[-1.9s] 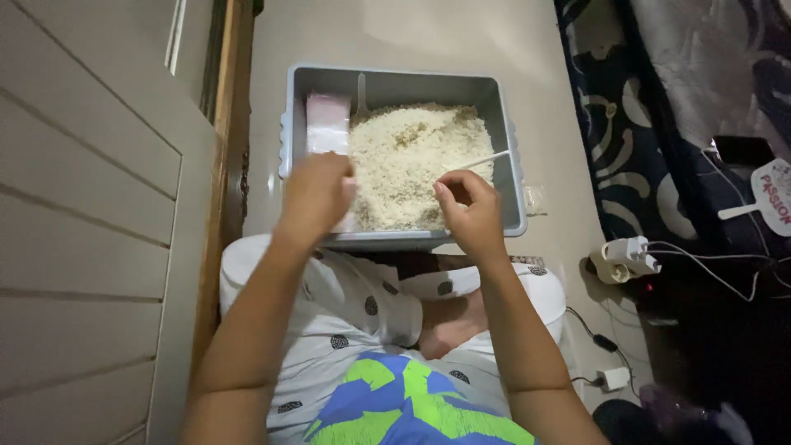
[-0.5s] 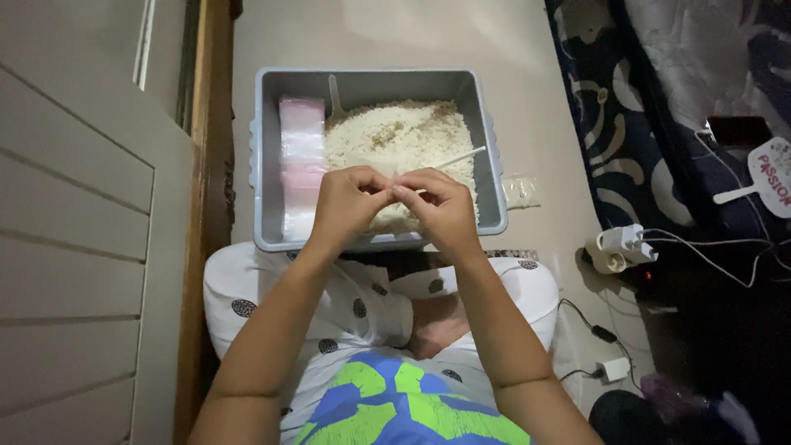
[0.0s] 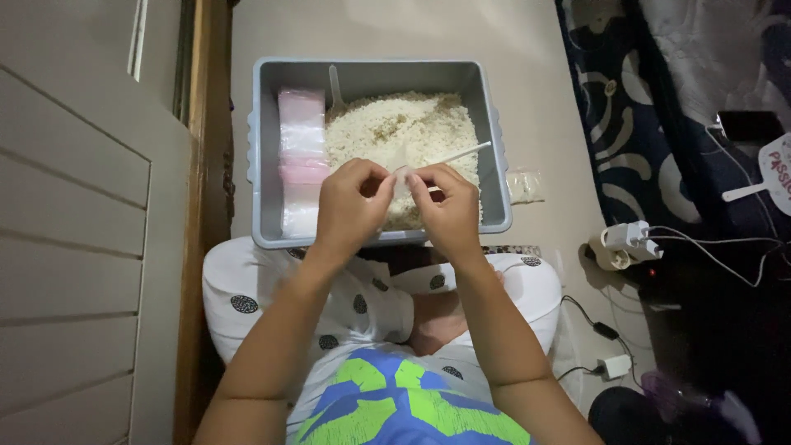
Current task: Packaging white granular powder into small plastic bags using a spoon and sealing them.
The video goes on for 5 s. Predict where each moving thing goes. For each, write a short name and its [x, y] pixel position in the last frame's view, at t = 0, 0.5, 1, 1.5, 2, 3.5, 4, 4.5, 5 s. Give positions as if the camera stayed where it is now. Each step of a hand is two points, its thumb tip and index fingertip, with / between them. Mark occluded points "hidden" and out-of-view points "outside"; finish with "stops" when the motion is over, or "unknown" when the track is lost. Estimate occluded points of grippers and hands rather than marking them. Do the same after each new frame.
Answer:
small clear zip bag: [398, 168] [392, 157] [397, 169] [409, 182] [415, 174] [387, 172] stops
white plastic spoon: [455, 156] [455, 156] [455, 156] [455, 156] [455, 156] [453, 156] [472, 76] [460, 106] [470, 120]
left hand: [394, 179]/[391, 179] [383, 180]/[393, 169] [377, 177]/[384, 174] [410, 222]/[432, 169] [400, 198]/[419, 157] [403, 192]/[388, 145] stops
right hand: [411, 176]/[407, 177] [401, 183]/[410, 177] [406, 187]/[410, 190] [423, 182]/[426, 181] [415, 182]/[412, 173] [466, 151]/[467, 141] [505, 63]/[496, 62] [483, 82]/[476, 87] [495, 96]/[489, 101]

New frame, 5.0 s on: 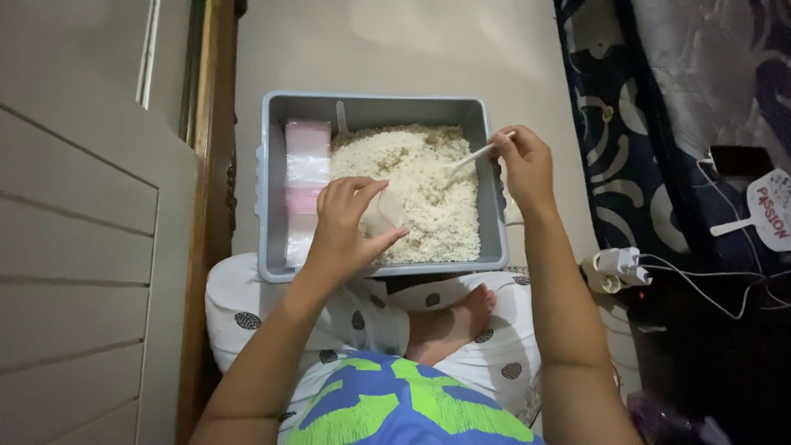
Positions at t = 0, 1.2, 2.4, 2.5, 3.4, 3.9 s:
white plastic spoon: [471, 157] [425, 205] [464, 196] [469, 190] [483, 174] [424, 216]
right hand: [495, 135]/[489, 139] [448, 204]/[441, 205] [482, 190]/[475, 191] [497, 177]/[489, 180] [528, 151]/[514, 156] [447, 224]/[437, 222]

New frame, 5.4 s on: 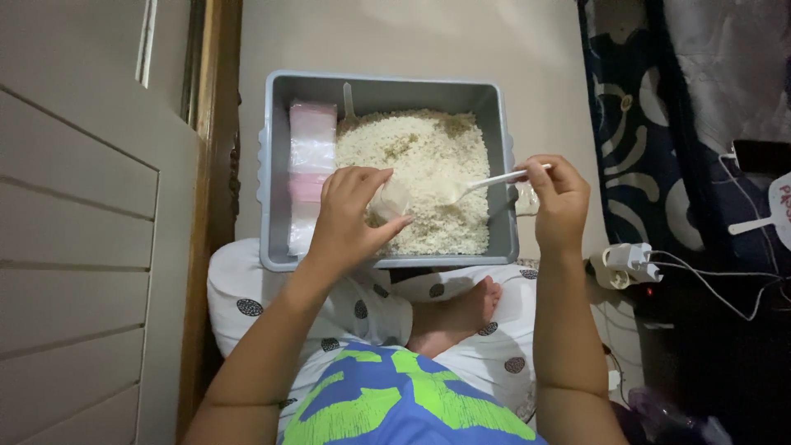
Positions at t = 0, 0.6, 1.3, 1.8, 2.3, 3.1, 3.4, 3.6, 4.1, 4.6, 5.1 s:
small clear zip bag: [391, 199] [393, 200] [390, 202] [391, 202] [398, 210] [400, 215] [396, 218] [405, 216] [407, 217] [411, 217] [399, 212]
white plastic spoon: [491, 180] [483, 184] [473, 184] [472, 165] stops
left hand: [406, 220]/[394, 172] [407, 222]/[392, 164] [410, 220]/[388, 153] [410, 219]/[388, 154] [413, 219]/[382, 152] [392, 203]/[386, 200] [390, 205]/[385, 204] [393, 207]/[389, 208] [404, 213]/[403, 208] [391, 209]/[394, 208] [371, 187]/[372, 186]
right hand: [530, 162]/[518, 167] [544, 172]/[526, 174] [511, 214]/[510, 212] [487, 151]/[483, 156] [403, 231]/[409, 208] [439, 202]/[463, 146] [425, 203]/[440, 149] [403, 220]/[417, 150] [420, 204]/[428, 173] [434, 203]/[438, 193] [400, 233]/[408, 232]

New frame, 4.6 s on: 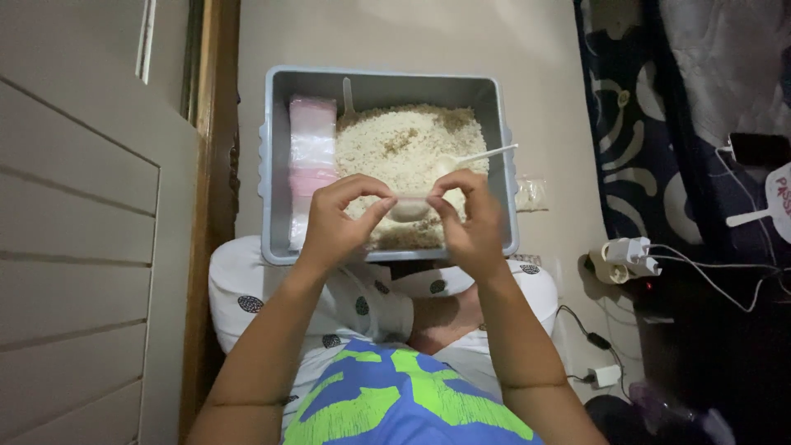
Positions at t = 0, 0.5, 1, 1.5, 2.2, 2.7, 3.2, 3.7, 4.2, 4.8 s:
small clear zip bag: [410, 208] [399, 203] [404, 183] [397, 193] [401, 208] [400, 216] [394, 214] [399, 194] [393, 183] [403, 198]
left hand: [391, 200]/[394, 198] [371, 179]/[372, 177] [397, 213]/[383, 220] [398, 211]/[381, 222] [398, 201]/[386, 222] [394, 202]/[389, 219] [386, 194]/[389, 199] [398, 212]/[390, 180] [399, 216]/[381, 162] [397, 206]/[388, 167]
right hand: [433, 194]/[437, 183] [400, 225]/[408, 224] [415, 199]/[415, 221] [407, 209]/[406, 220] [411, 208]/[408, 210] [414, 194]/[398, 188] [408, 208]/[396, 215] [410, 204]/[407, 220] [405, 208]/[404, 219] [413, 206]/[409, 213]

